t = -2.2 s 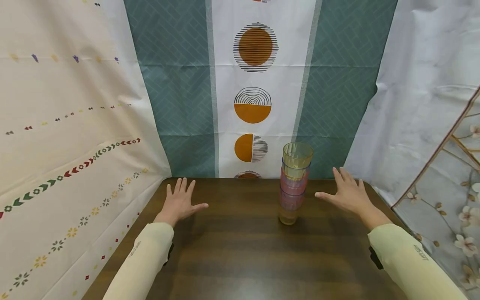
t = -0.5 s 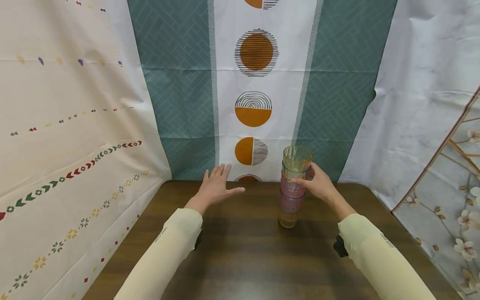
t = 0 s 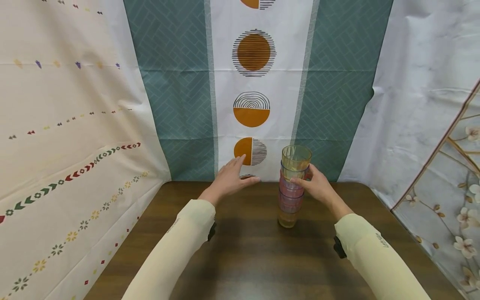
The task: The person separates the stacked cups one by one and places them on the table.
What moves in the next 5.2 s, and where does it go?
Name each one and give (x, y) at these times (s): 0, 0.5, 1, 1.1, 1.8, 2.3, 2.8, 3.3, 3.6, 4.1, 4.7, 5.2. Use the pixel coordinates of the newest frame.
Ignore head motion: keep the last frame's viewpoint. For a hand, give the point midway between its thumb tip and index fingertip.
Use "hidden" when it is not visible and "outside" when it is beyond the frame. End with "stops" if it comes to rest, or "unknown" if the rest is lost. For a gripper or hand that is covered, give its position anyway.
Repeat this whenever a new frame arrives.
yellow translucent cup: (295, 163) (295, 163) (295, 163) (295, 163) (296, 162) (296, 162) (296, 149) (267, 124) (243, 134) (230, 156) (230, 182) (232, 195)
left hand: (249, 166) (267, 157) (279, 154) (282, 154) (291, 156) (290, 155) (287, 137) (259, 113) (237, 122) (224, 149) (224, 176) (226, 191)

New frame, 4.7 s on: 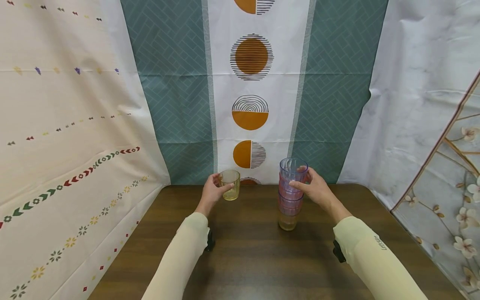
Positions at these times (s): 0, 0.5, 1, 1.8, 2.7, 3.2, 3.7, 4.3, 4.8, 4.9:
yellow translucent cup: (229, 185) (231, 198) (231, 204) (231, 209) stops
left hand: (223, 179) (225, 194) (225, 200) (225, 198) (230, 178) (247, 167) (265, 163) (282, 168) (287, 168) (287, 168)

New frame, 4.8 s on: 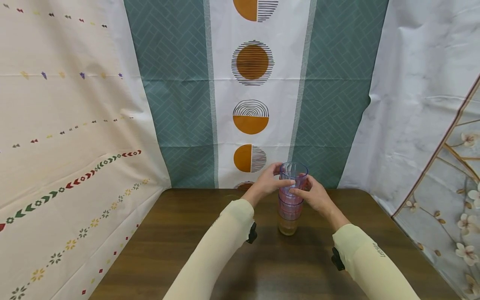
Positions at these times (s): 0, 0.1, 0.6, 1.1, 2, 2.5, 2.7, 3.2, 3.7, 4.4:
blue translucent cup: (294, 178) (294, 178) (294, 175) (292, 165) (237, 148) (211, 160) (204, 169) (201, 186) (202, 195) (204, 208)
left hand: (287, 172) (287, 172) (288, 169) (284, 155) (231, 139) (204, 152) (198, 161) (194, 178) (195, 189) (198, 201)

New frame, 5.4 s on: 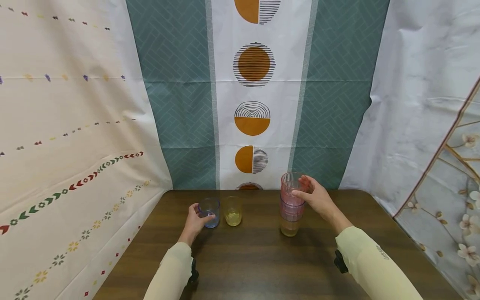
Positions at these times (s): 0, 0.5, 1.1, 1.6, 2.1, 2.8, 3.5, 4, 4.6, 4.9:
pink translucent cup: (293, 188) (293, 188) (293, 188) (293, 188) (293, 188) (293, 188) (294, 187) (294, 185) (294, 177) (284, 164)
left hand: (202, 210) (196, 202) (206, 185) (230, 173) (261, 174) (284, 181) (289, 183) (288, 180) (287, 167) (277, 155)

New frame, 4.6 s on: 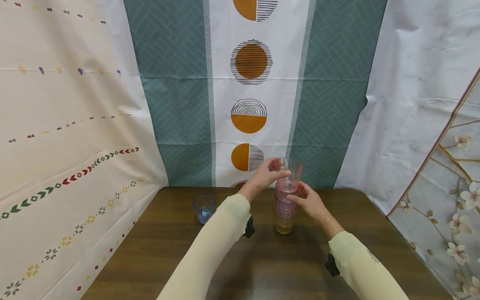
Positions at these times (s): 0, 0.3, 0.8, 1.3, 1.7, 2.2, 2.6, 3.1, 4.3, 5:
pink translucent cup: (289, 175) (279, 162) (241, 166) (226, 193) (225, 208) (225, 220) (224, 225) (224, 228) (219, 224) (219, 224)
left hand: (283, 165) (272, 153) (236, 158) (221, 185) (220, 201) (221, 213) (221, 220) (221, 223) (217, 222) (222, 198)

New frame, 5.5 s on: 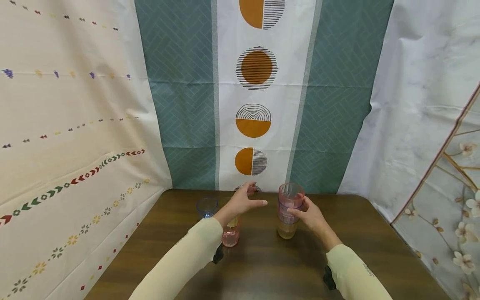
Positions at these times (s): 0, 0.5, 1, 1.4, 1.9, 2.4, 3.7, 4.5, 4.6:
pink translucent cup: (290, 198) (290, 198) (290, 198) (291, 198) (291, 197) (291, 193) (248, 172) (212, 188) (209, 191)
left hand: (259, 191) (278, 191) (288, 193) (288, 193) (287, 191) (286, 186) (243, 164) (206, 180) (202, 182)

